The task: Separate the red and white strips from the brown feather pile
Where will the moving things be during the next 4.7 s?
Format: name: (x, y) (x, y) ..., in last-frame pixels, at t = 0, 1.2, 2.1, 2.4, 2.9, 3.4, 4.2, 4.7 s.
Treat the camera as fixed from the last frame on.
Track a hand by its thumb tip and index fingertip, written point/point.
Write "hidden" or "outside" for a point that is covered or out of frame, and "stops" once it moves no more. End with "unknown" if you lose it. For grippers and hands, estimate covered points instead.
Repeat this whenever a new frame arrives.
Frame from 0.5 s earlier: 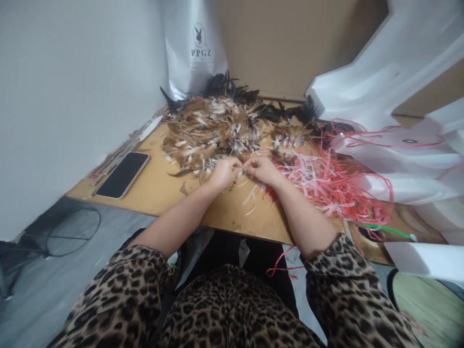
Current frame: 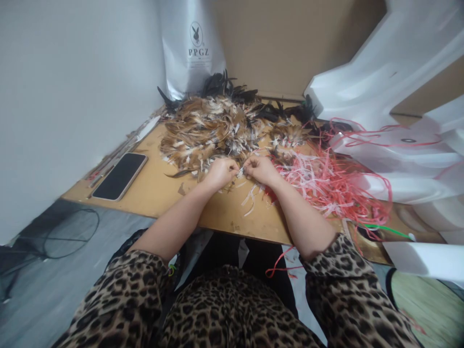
small bunch of brown feathers: (244, 163) (246, 156) (244, 149) stops
left hand: (235, 172)/(238, 172) (239, 162)/(237, 161) (244, 162)/(246, 160) (246, 163)/(243, 162) (244, 163)/(241, 163) (246, 161)/(240, 161) (244, 159)/(238, 161) (245, 161)/(243, 162)
right hand: (247, 171)/(244, 170) (247, 159)/(248, 159) (247, 153)/(251, 159) (244, 154)/(251, 159) (246, 157)/(248, 158) (245, 159)/(248, 161) (244, 155)/(248, 161) (247, 152)/(251, 160)

